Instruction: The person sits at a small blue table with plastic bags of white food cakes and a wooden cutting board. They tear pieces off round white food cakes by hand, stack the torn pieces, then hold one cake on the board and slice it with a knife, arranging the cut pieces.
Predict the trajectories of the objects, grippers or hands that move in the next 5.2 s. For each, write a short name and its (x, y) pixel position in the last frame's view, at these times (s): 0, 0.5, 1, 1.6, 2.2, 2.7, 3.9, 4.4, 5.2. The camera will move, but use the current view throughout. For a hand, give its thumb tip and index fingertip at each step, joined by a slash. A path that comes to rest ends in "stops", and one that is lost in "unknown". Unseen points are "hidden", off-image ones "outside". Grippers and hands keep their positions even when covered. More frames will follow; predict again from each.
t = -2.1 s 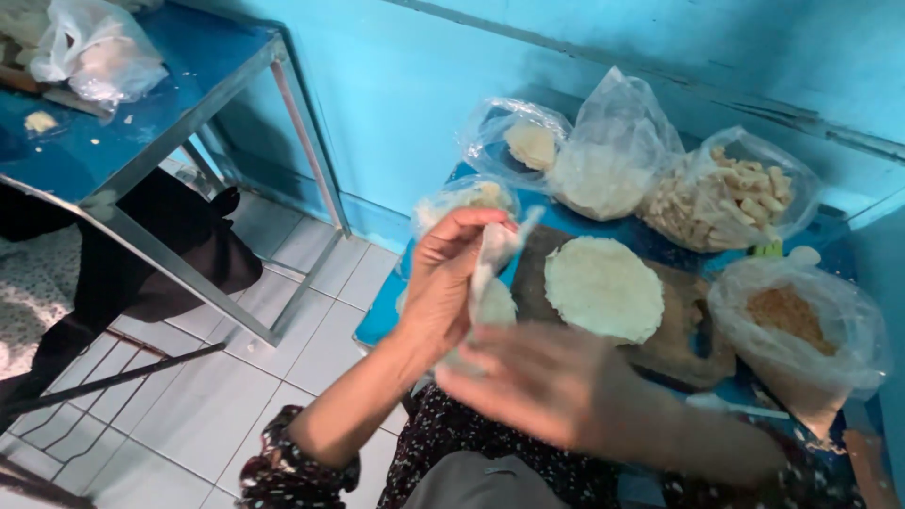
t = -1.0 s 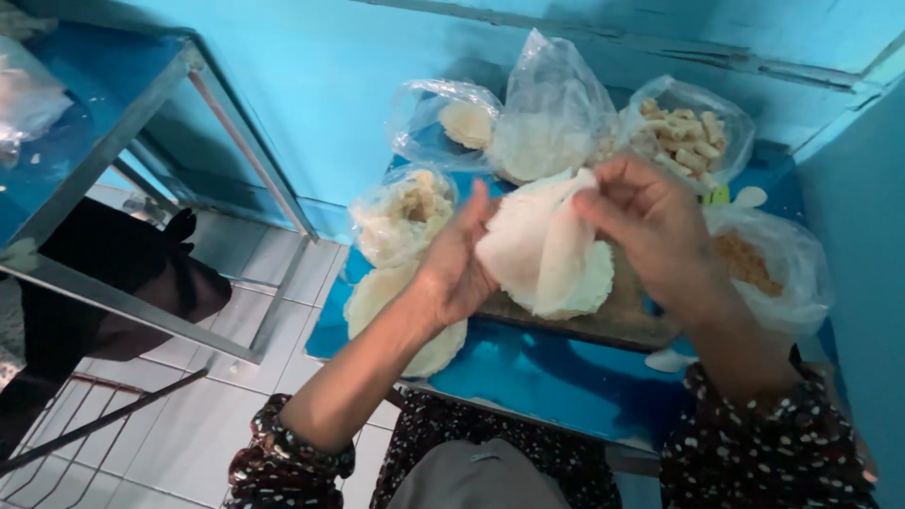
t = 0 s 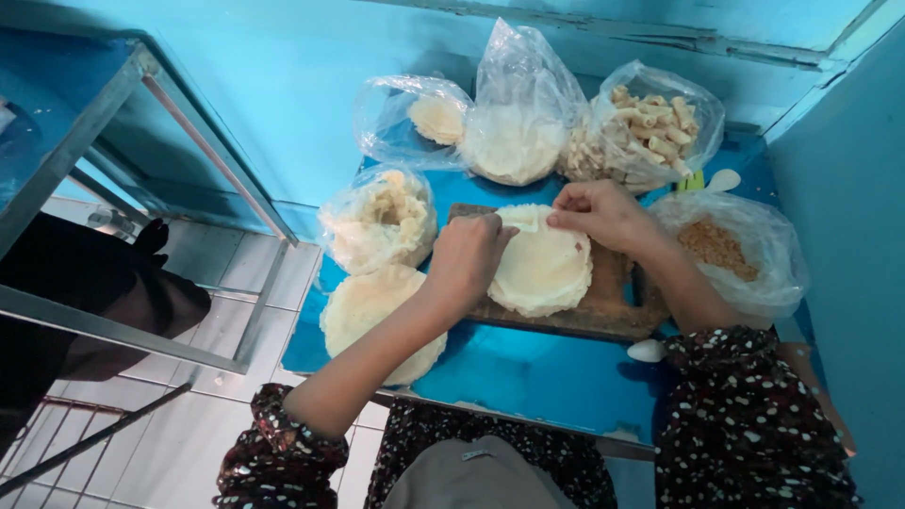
thin round white wrapper: (540, 259) (536, 259) (528, 257) (527, 258) (519, 254) stops
stack of round white wrappers: (383, 324) (383, 324) (383, 324) (383, 324) (383, 324) (369, 296) (430, 311) (430, 313) (413, 321)
thin round white wrapper: hidden hidden hidden hidden hidden hidden hidden (444, 331) (454, 312)
left hand: (512, 230)/(493, 241) (477, 226)/(476, 222) (511, 310)/(514, 301) (509, 312)/(515, 305) (428, 416)/(421, 403) (336, 423)/(336, 407) (388, 342)/(456, 299) (417, 340)/(455, 302) (389, 349)/(406, 291)
right hand: (548, 220)/(554, 221) (558, 224)/(568, 216) (576, 248)/(570, 238) (589, 278)/(583, 274) (503, 297)/(498, 269) (411, 289)/(402, 269) (448, 357)/(446, 343) (459, 338)/(455, 333) (500, 276)/(480, 286)

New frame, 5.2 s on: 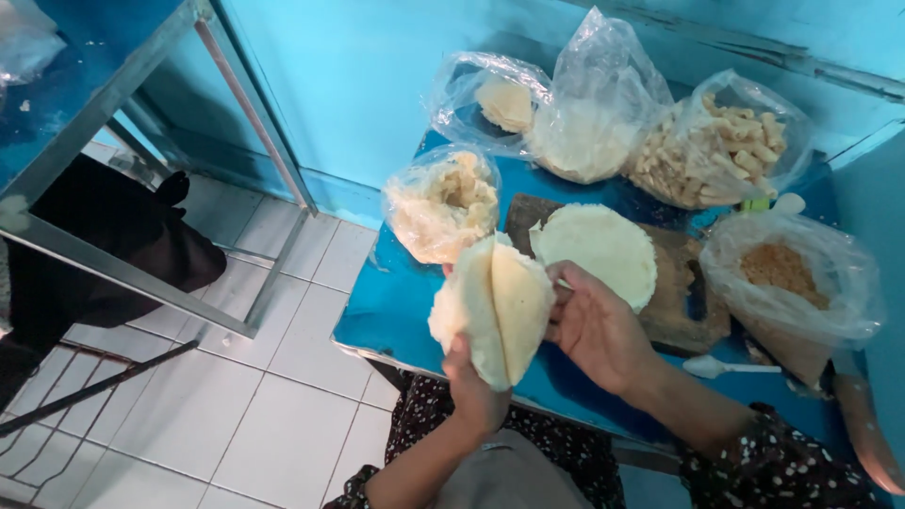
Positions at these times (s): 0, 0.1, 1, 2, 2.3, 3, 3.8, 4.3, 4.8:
stack of round white wrappers: (482, 310) (489, 316) (451, 312) stops
thin round white wrapper: (520, 305) (520, 310) (615, 276) (560, 289) (557, 292) (554, 293) (560, 289) (607, 334) (614, 363)
left hand: (454, 335)/(464, 277) (470, 344)/(468, 279) (511, 311)/(499, 278) (561, 321)/(548, 298) (557, 318)/(548, 299) (557, 321)/(544, 300) (569, 309)/(549, 298) (575, 351)/(576, 343) (582, 378)/(575, 351)
right hand: (575, 275)/(550, 282) (550, 294)/(530, 282) (651, 258)/(634, 246) (581, 331)/(585, 257) (574, 332)/(582, 254) (577, 324)/(585, 254) (575, 322)/(600, 245) (630, 342)/(626, 286) (637, 367)/(660, 330)

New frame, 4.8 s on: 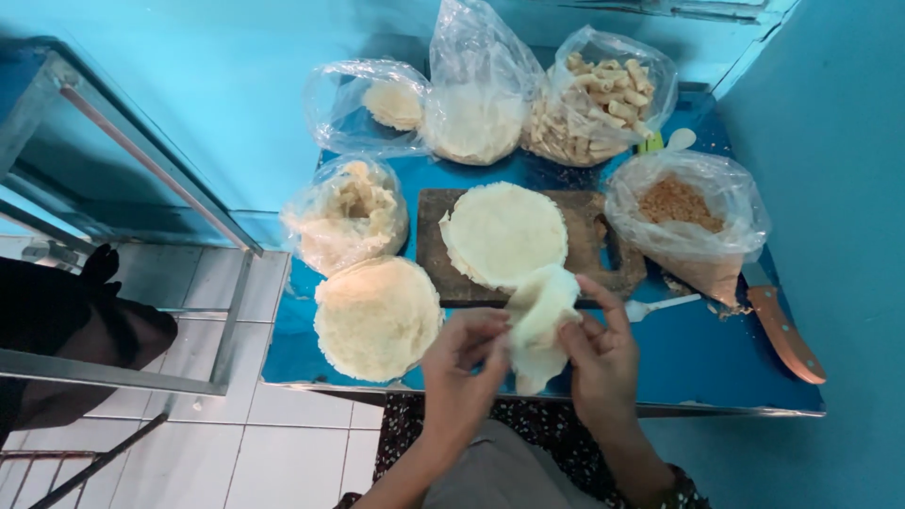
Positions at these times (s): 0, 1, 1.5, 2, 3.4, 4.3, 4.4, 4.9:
thin round white wrapper: (543, 324) (651, 322) (551, 270) (516, 236) (506, 230) (507, 238) (507, 237) (511, 231)
thin round white wrapper: hidden (400, 310) (376, 299) stops
left hand: (513, 346)/(501, 322) (393, 294)/(387, 289) (539, 281)/(548, 229) (502, 230)/(501, 170) (483, 289)/(491, 263) (467, 235)/(455, 216) (466, 224)/(454, 211) (458, 201)/(459, 196)
right hand: (566, 322)/(582, 282) (669, 289)/(652, 282) (566, 245)/(542, 210) (532, 199)/(517, 170) (562, 264)/(543, 252) (548, 219)/(551, 192) (537, 215)/(541, 188) (546, 204)/(546, 178)

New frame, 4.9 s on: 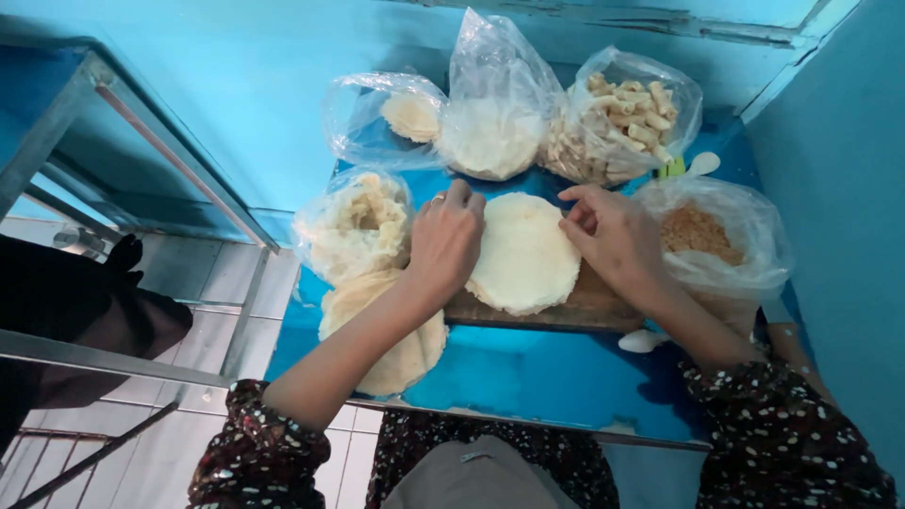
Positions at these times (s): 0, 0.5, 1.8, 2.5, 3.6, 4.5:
thin round white wrapper: (379, 318) (379, 318) (538, 232) (519, 251) (511, 253) (511, 253)
wooden-handled knife: (785, 339) (785, 339) (785, 339) (785, 339) hidden (704, 321)
left hand: (472, 217)/(473, 212) (409, 260)/(398, 239) (511, 238)/(517, 225) (490, 219)/(485, 209) (456, 235)/(464, 208) (447, 225)/(512, 127)
right hand: (561, 225)/(563, 199) (550, 237)/(549, 215) (563, 189)/(560, 180) (533, 208)/(543, 203) (778, 308)/(787, 287) (712, 400)/(731, 357)

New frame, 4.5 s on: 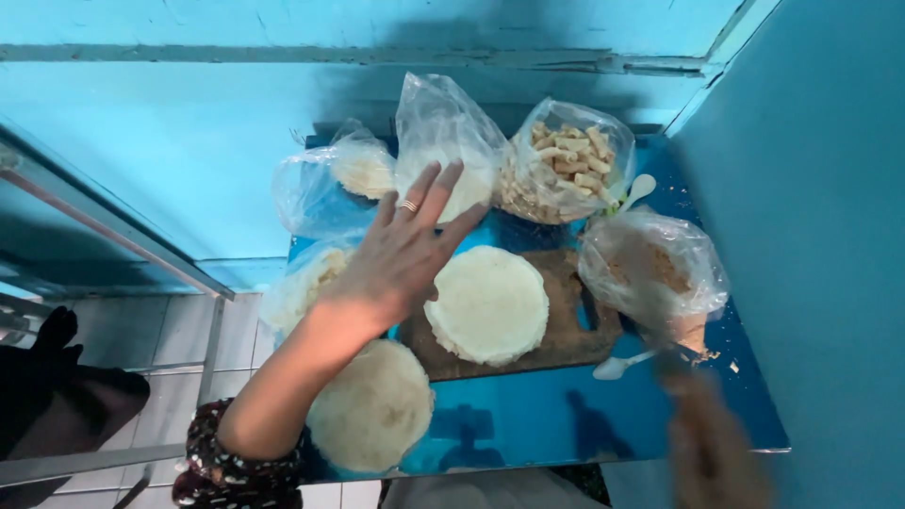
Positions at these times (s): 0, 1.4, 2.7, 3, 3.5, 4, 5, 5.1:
wooden-handled knife: (667, 353) (512, 355) (519, 354) (515, 354) (517, 356) (521, 354) (517, 346) (512, 336)
left hand: (428, 298)/(478, 206) (472, 289)/(516, 287) (456, 298)/(518, 285) (456, 294)/(515, 286) (469, 281)/(521, 284) (436, 313)/(520, 284) (456, 291)/(524, 283) (460, 290)/(526, 281)
right hand: (683, 420)/(694, 382) (525, 410)/(529, 363) (531, 409)/(538, 358) (528, 411)/(533, 360) (531, 411)/(536, 361) (535, 404)/(537, 359) (527, 395)/(529, 348) (522, 386)/(525, 342)

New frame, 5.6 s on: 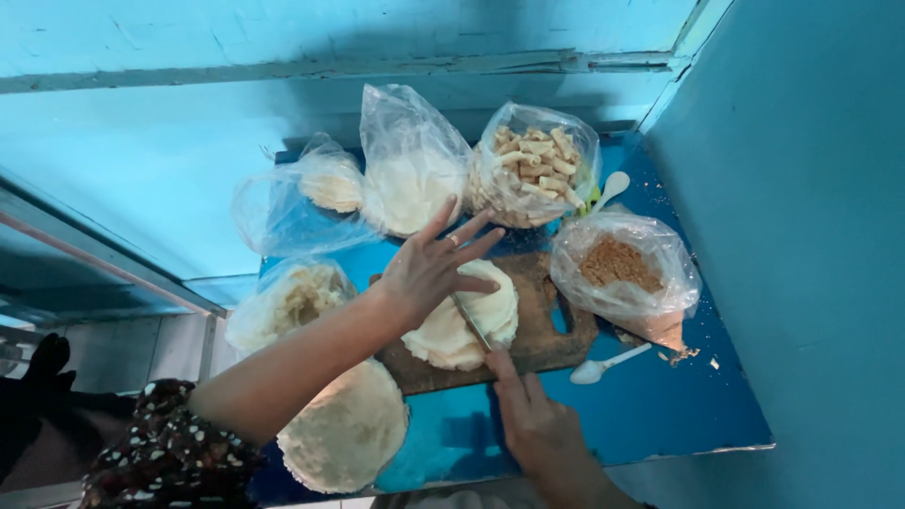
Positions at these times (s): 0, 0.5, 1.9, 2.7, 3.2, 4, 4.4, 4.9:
wooden-handled knife: (486, 348) (488, 346) (513, 379) (507, 368) (522, 388) (521, 363) (506, 352) (509, 357)
left hand: (445, 290)/(494, 289) (444, 289)/(492, 290) (450, 289)/(494, 290) (466, 289)/(498, 277) (446, 291)/(494, 288) (414, 328)/(499, 287) stops
right hand: (497, 398)/(497, 353) (498, 396)/(497, 350) (531, 428)/(529, 382) (528, 423)/(521, 377) (548, 441)/(541, 397) (543, 417)/(539, 371) (520, 397)/(515, 352) (526, 405)/(523, 362)

